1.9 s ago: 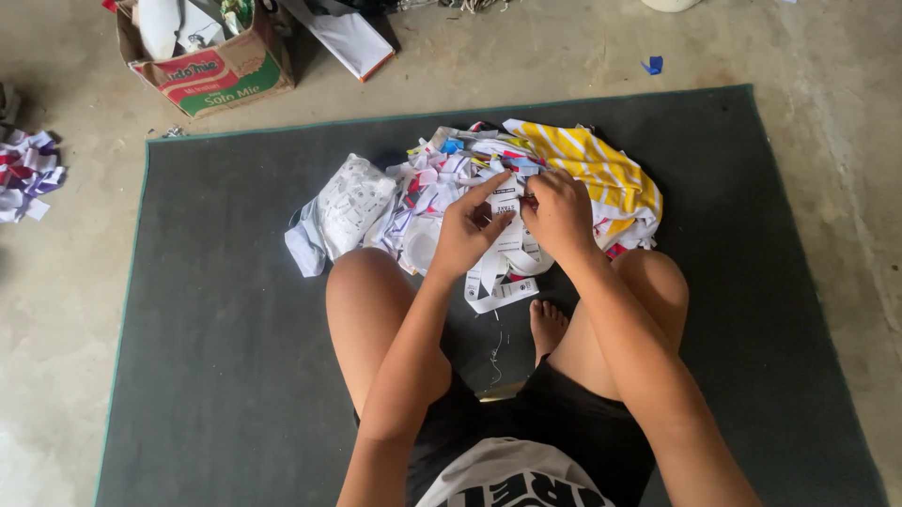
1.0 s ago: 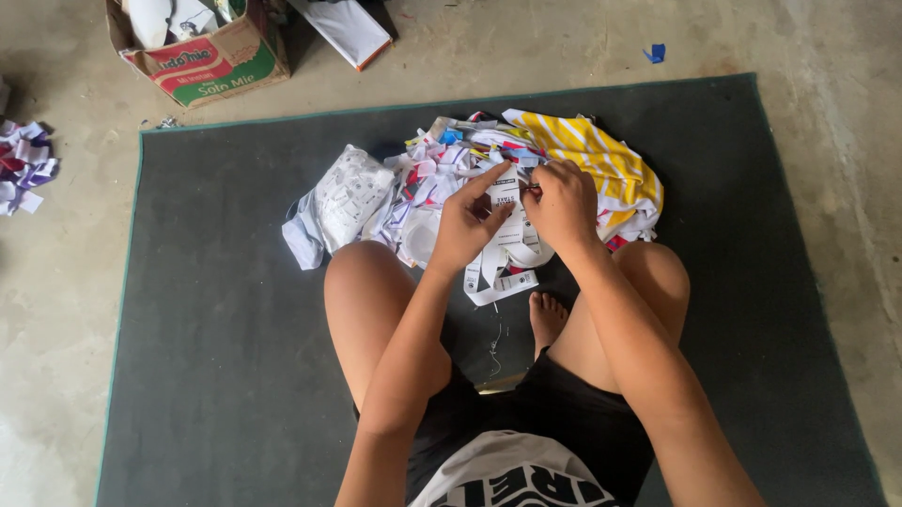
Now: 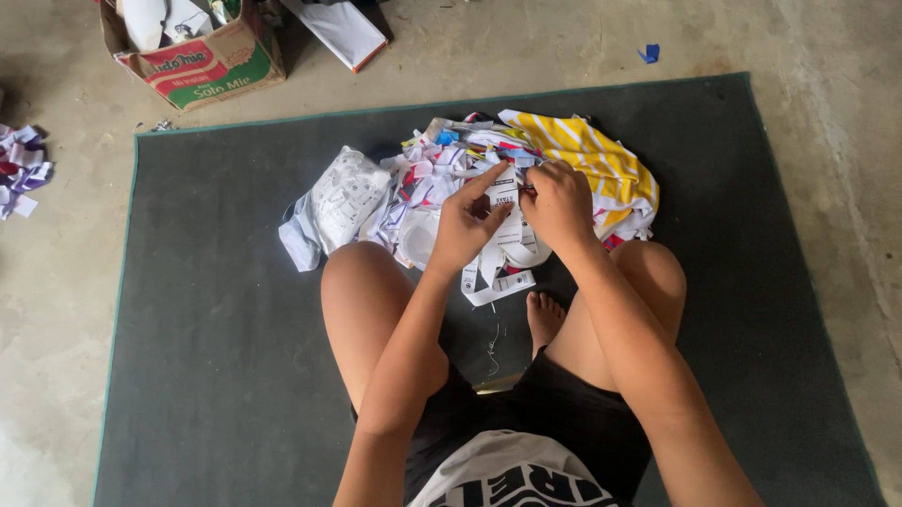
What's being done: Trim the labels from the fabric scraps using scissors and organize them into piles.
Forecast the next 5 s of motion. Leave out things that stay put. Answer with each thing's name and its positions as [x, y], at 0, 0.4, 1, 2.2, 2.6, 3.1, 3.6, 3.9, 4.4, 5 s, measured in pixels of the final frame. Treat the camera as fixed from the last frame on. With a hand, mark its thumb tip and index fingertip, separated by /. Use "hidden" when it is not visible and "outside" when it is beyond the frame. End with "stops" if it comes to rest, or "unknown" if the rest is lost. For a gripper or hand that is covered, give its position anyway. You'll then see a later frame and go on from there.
black thread snips: [526, 189] [526, 189] [524, 189] [523, 187] [527, 184] [551, 168] [552, 177] [534, 186] [535, 183] [540, 174]
left hand: [509, 207]/[505, 162] [508, 206]/[503, 163] [509, 208]/[505, 163] [512, 209]/[509, 165] [508, 208]/[503, 162] [519, 216]/[513, 166] [473, 177]/[427, 141] [477, 177]/[434, 142] [466, 171]/[424, 143] [464, 169]/[446, 173]
right hand: [527, 190]/[533, 190] [527, 191]/[533, 192] [525, 189]/[533, 191] [527, 193]/[530, 190] [527, 186]/[532, 189] [512, 181]/[527, 195] [517, 197]/[521, 193] [498, 199]/[507, 201] [500, 197]/[506, 203] [499, 192]/[510, 194]

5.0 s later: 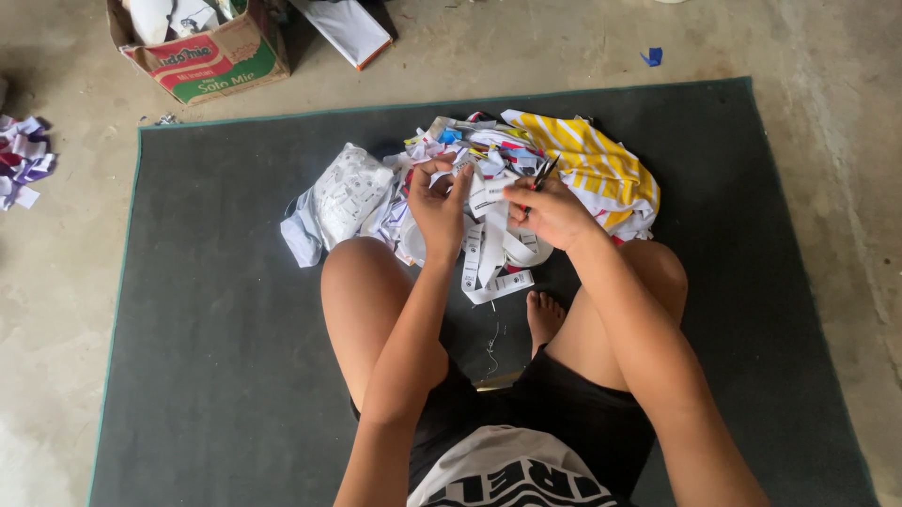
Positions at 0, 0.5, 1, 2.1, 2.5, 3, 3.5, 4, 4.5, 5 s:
black thread snips: [543, 173] [540, 175] [544, 179] [586, 160] [586, 160] [584, 161] [574, 166] stops
white printed label ribbon: [493, 242] [496, 242] [497, 243] [512, 235] [516, 233] [519, 232] [515, 236] [508, 227] [496, 216] [495, 215]
cut white label: [467, 172] [471, 180] [473, 188] [473, 177] [427, 188] [421, 215] hidden hidden hidden hidden
left hand: [467, 167]/[450, 171] [466, 167]/[451, 178] [452, 167]/[442, 176] [468, 172]/[462, 168] [436, 204]/[429, 200] [430, 216]/[415, 208] [483, 186]/[488, 202] [471, 267]/[444, 230] [474, 247]/[447, 225] [439, 219]/[413, 218]
right hand: [502, 191]/[512, 193] [499, 186]/[506, 191] [502, 184]/[508, 189] [543, 153]/[545, 154] [543, 159]/[547, 161] [540, 162]/[546, 166] [535, 169]/[540, 171] [527, 169]/[530, 167] stops

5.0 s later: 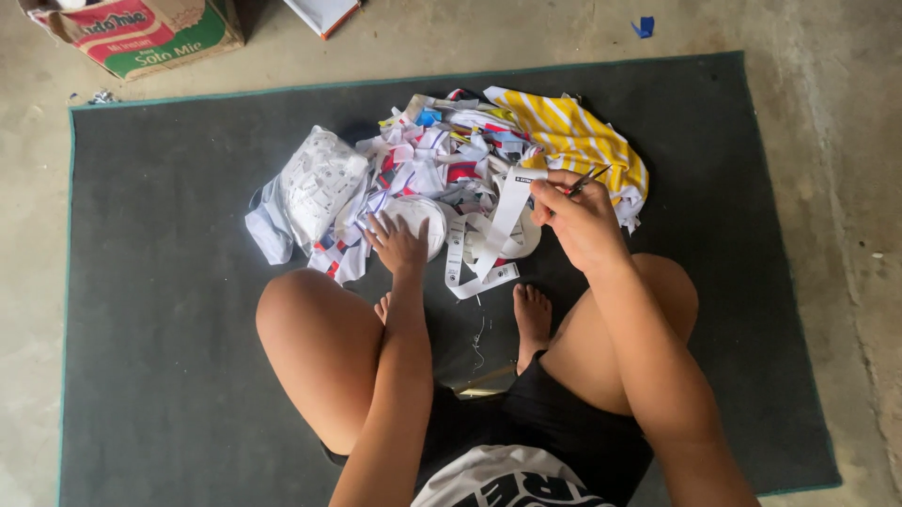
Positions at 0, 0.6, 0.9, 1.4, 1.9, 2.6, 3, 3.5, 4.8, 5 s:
black thread snips: [584, 182] [586, 178] [585, 174] [578, 186] [574, 199] [585, 179] [570, 176] [549, 202] [553, 190] [549, 191]
white printed label ribbon: [498, 235] [498, 239] [499, 236] [481, 234] [481, 227] [494, 248] [499, 253] [496, 244] [518, 258] [519, 258]
left hand: [428, 220]/[399, 217] [444, 237]/[422, 228] [446, 242]/[422, 234] [444, 235]/[416, 230] [448, 232]/[419, 234] [440, 180]/[428, 174] [482, 166]/[490, 162] [488, 182]/[477, 146] [526, 214]/[525, 172] [528, 219]/[532, 177]
right hand: [534, 187]/[531, 186] [536, 186]/[535, 183] [536, 182]/[538, 180] [527, 194]/[523, 187] [529, 208]/[517, 199] [537, 188]/[542, 190] [525, 182]/[528, 182] [512, 214]/[520, 203] [552, 191]/[565, 197] [552, 194]/[561, 199]

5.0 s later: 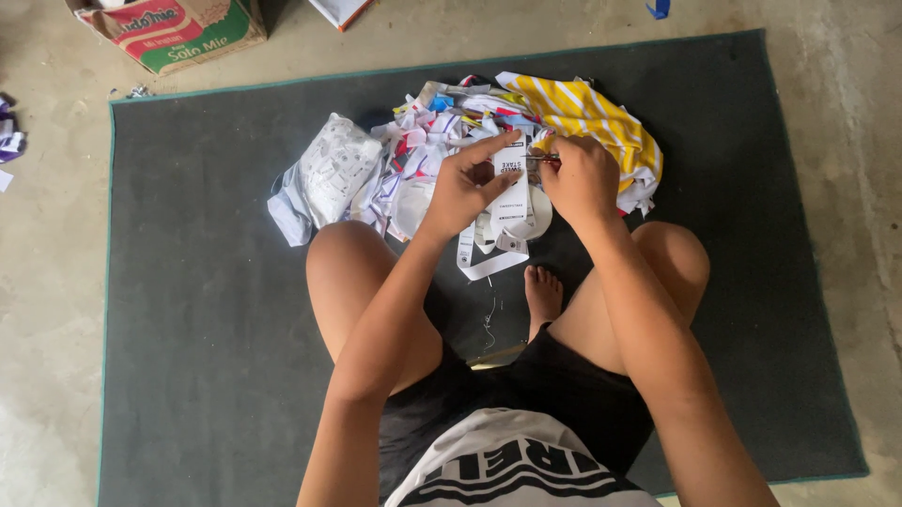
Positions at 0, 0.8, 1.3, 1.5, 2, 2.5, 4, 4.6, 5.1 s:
black thread snips: [544, 156] [540, 160] [540, 159] [541, 159] [539, 159] [540, 160] [591, 125] [600, 121] [603, 124]
white printed label ribbon: [509, 214] [513, 218] [513, 219] [515, 218] [516, 217] [516, 219] [510, 209] [523, 196] [523, 195]
cut white label: hidden hidden hidden hidden hidden hidden [496, 161] [421, 211] hidden
left hand: [518, 176]/[519, 132] [523, 184]/[529, 142] [523, 186]/[528, 139] [524, 187]/[529, 138] [524, 186]/[529, 137] [524, 187]/[528, 140] [507, 178]/[499, 124] [426, 208]/[424, 207] [409, 205]/[389, 213]
right hand: [547, 159]/[556, 163] [542, 166]/[549, 165] [542, 164]/[549, 163] [541, 165]/[549, 165] [544, 166]/[551, 164] [544, 165]/[549, 164] [544, 137]/[555, 144] [549, 132]/[560, 133] [558, 133]/[566, 133]

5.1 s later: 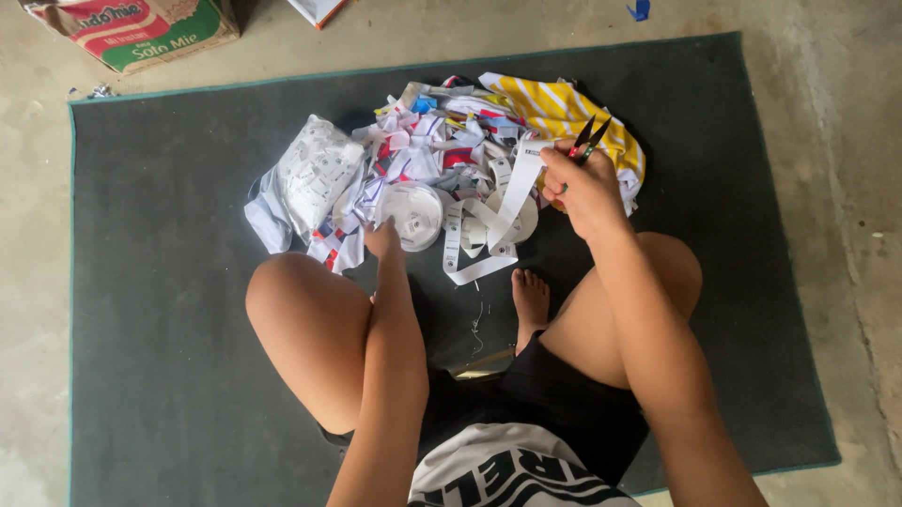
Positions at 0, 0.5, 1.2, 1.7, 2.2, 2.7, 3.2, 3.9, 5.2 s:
black thread snips: [586, 142] [568, 141] [533, 174] [534, 165] [533, 172] [523, 178] [519, 179] stops
white printed label ribbon: [507, 213] [498, 218] [484, 221] [488, 225] [488, 227] [493, 234] stops
left hand: [390, 216]/[370, 223] [459, 151]/[450, 144] [481, 189]/[467, 139] [484, 192]/[475, 136] [488, 196]/[484, 156] [501, 205]/[500, 162] [500, 203]/[500, 162] [502, 204]/[501, 162] [507, 208]/[506, 166]
right hand: [541, 150]/[550, 150] [520, 154]/[526, 150] [508, 193]/[518, 193] [524, 174]/[523, 178] [530, 171]/[550, 187] [525, 183]/[536, 182] stops

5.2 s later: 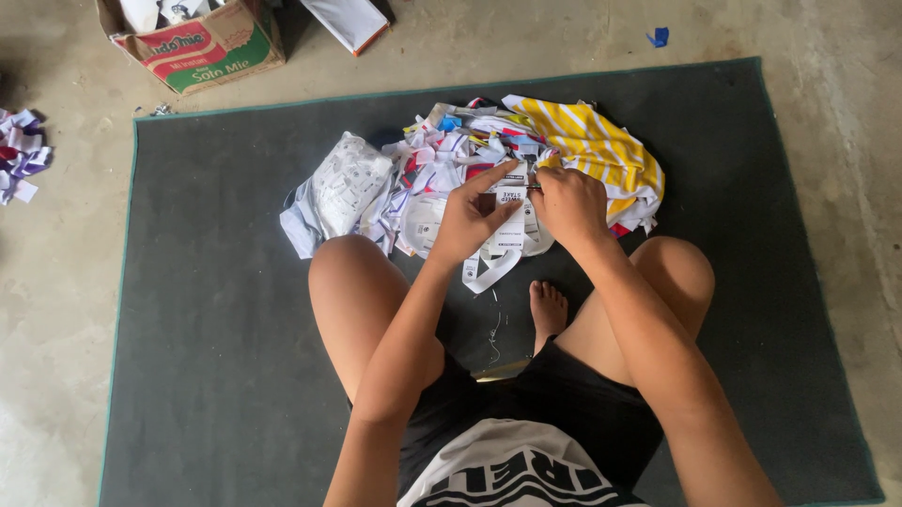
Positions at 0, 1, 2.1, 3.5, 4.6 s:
black thread snips: [530, 186] [561, 157] [581, 144] [534, 160] [543, 176]
white printed label ribbon: [507, 234] [512, 239] [516, 212] [478, 187] [498, 221]
cut white label: hidden [510, 187] [423, 221] hidden hidden
left hand: [518, 206]/[517, 165] [528, 214]/[525, 169] [428, 224]/[415, 216] [486, 152]/[471, 104] [511, 194]/[515, 153]
right hand: [538, 190]/[545, 189] [526, 174]/[537, 182] [541, 156]/[545, 163] [502, 176]/[513, 184] [545, 174]/[553, 180]

